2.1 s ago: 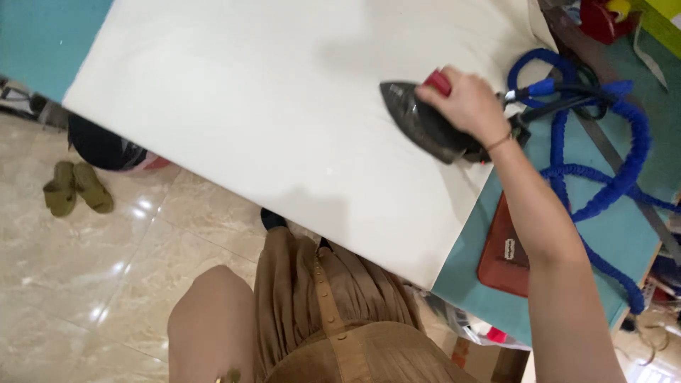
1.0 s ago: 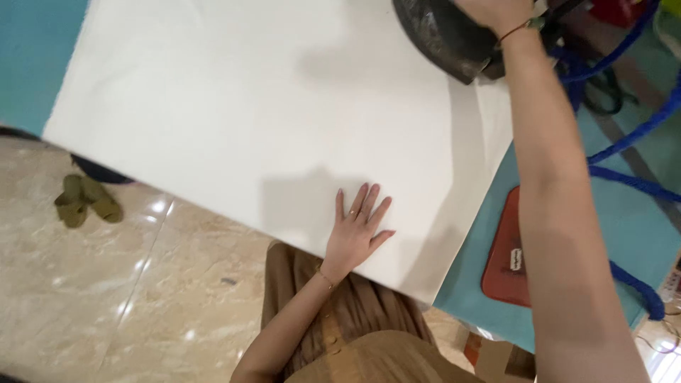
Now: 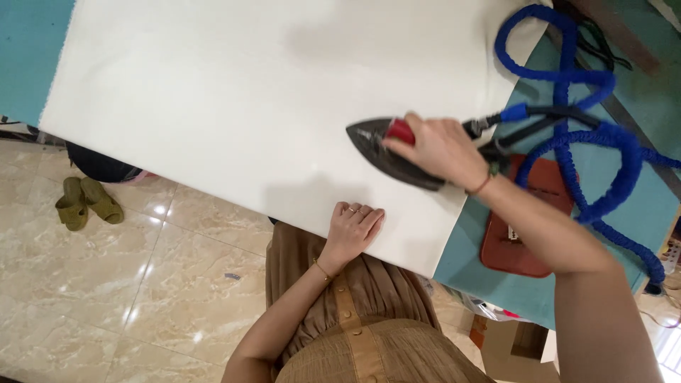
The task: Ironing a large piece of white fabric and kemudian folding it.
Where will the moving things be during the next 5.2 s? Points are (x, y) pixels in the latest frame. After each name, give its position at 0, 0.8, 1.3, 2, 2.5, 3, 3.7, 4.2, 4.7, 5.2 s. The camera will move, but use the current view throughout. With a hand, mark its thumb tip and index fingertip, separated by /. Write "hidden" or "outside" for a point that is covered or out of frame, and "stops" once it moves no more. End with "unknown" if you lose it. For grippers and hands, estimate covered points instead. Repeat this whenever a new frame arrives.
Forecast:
black steam iron with red handle: (410, 151) (433, 40) (424, 88) (410, 164) (400, 51) (381, 47) (373, 184) (438, 103) (458, 80) (433, 94)
left hand: (380, 216)/(379, 213) (380, 210)/(376, 191) (377, 205)/(372, 192) (328, 181)/(327, 174) (311, 177)/(309, 172) (302, 170)/(302, 164) (301, 166)/(303, 164) (301, 162)/(304, 160) (319, 172)/(314, 157) (354, 192)/(349, 156)
right hand: (387, 141)/(408, 131) (407, 8)/outside unknown

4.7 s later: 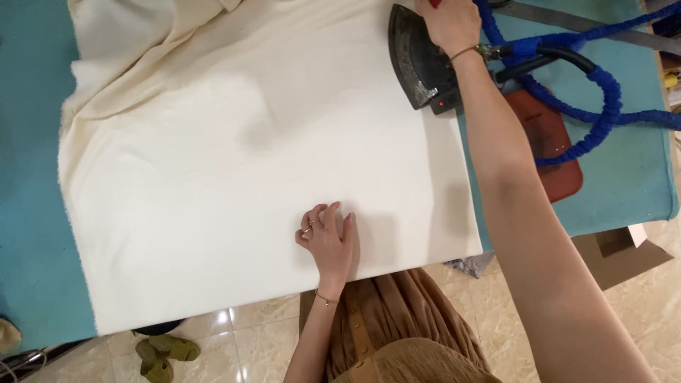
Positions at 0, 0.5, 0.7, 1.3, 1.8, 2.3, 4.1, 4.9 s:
black steam iron with red handle: (426, 60) (411, 89) (412, 85) (413, 92) (392, 79) (382, 45) (314, 95) (398, 139)
left hand: (350, 218)/(338, 207) (391, 217)/(368, 189) (393, 217)/(371, 190) (398, 216)/(374, 187) (399, 215)/(375, 187) (394, 213)/(383, 192) (292, 199)/(271, 188) (310, 203)/(283, 187)
right hand: outside/(439, 7) (389, 41)/(414, 42) (388, 37)/(415, 39) (381, 61)/(399, 53) (361, 53)/(379, 38) (355, 11)/outside (280, 92)/(294, 62) (375, 145)/(397, 116)

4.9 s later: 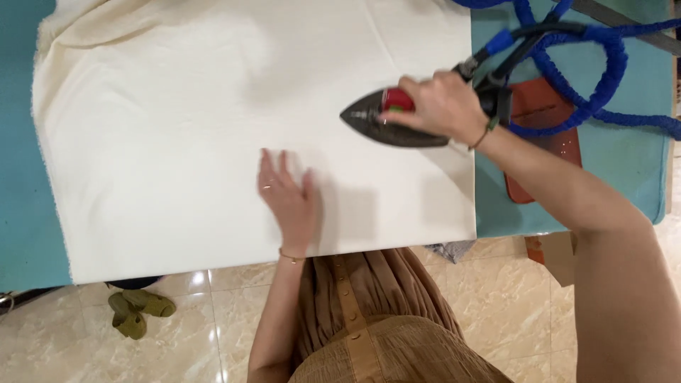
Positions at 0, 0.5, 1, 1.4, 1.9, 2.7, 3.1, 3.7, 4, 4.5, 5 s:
black steam iron with red handle: (406, 117) (410, 115) (413, 113) (415, 111) (437, 143) (410, 111) (386, 83) (347, 42) (354, 106) (341, 130) (343, 76)
left hand: (311, 173)/(284, 154) (393, 191)/(374, 165) (390, 179)/(379, 166) (357, 165)/(352, 157) (342, 207)/(329, 195) (243, 272)/(203, 274) (313, 230)/(288, 216) (383, 215)/(356, 190) (342, 211)/(310, 195) (303, 208)/(269, 197) (302, 209)/(272, 188)

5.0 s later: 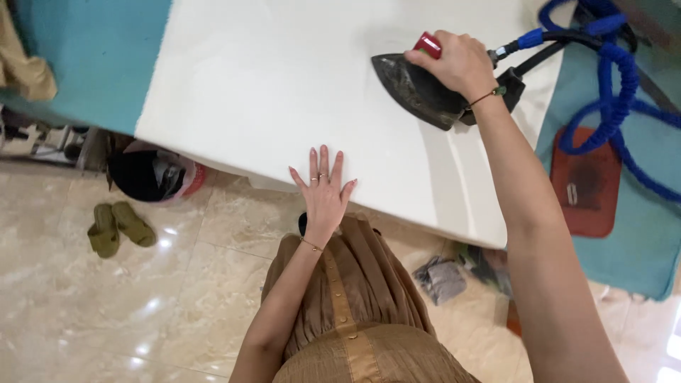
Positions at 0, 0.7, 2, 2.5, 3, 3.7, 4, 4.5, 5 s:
black steam iron with red handle: (431, 89) (446, 185) (538, 211) (579, 200) (576, 216) stops
large white fabric: (340, 90) (340, 90) (340, 90) (340, 90) (340, 90) (371, 132) (354, 151) (340, 167) (348, 159)
left hand: (355, 180)/(339, 151) (359, 169)/(342, 141) (372, 170)/(353, 146) (371, 173)/(352, 151) (255, 157)/(245, 145) (159, 160)/(163, 162) (131, 170)/(136, 173) (132, 219)/(134, 221) (170, 160)/(165, 150)
right hand: (407, 59)/(436, 56) (425, 185)/(453, 170) (541, 197)/(549, 181) (587, 178)/(614, 178) (543, 237)/(566, 228) (531, 245)/(536, 247) (533, 268)/(533, 268) (493, 294)/(492, 290) (489, 259)/(490, 256)

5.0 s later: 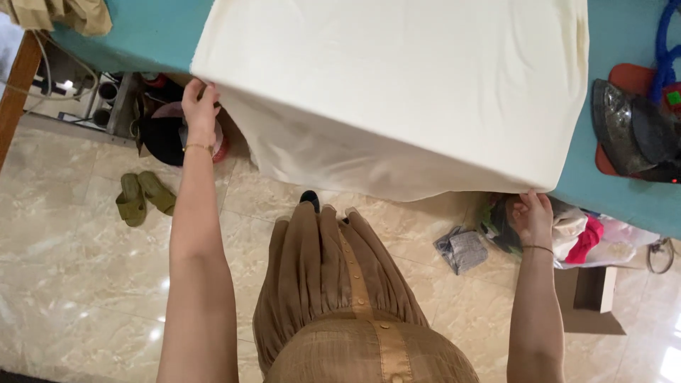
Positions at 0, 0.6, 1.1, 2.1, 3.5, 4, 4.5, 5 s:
large white fabric: (388, 85) (387, 45) (417, 1) outside outside outside (389, 0) (390, 22)
left hand: (212, 87)/(205, 79) (175, 29)/(160, 16) outside outside outside outside outside outside
right hand: (532, 189)/(533, 187) (537, 138)/(542, 148) outside outside unknown

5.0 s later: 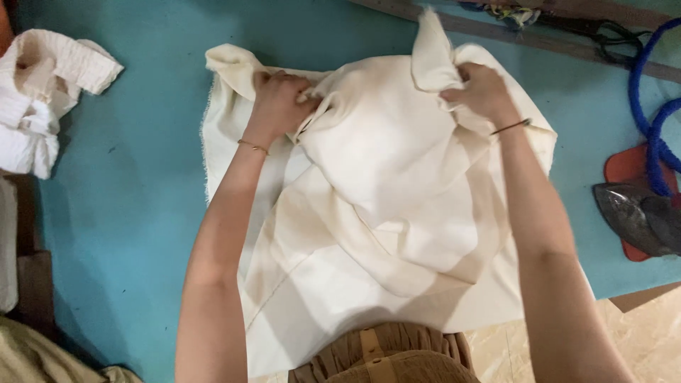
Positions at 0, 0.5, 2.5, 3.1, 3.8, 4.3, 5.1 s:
large white fabric: (378, 197) (382, 193) (381, 208) (376, 200) (378, 193) (371, 179) (368, 172)
left hand: (320, 101)/(313, 89) (221, 84)/(217, 96) (221, 22)/(203, 1) (279, 58)/(280, 58) (225, 84)/(217, 67) (163, 7)/outside (325, 114)/(319, 116)
right hand: (446, 94)/(461, 65) (617, 70)/(615, 61) (439, 156)/(440, 146) (398, 130)/(405, 77) (469, 129)/(480, 99) unknown

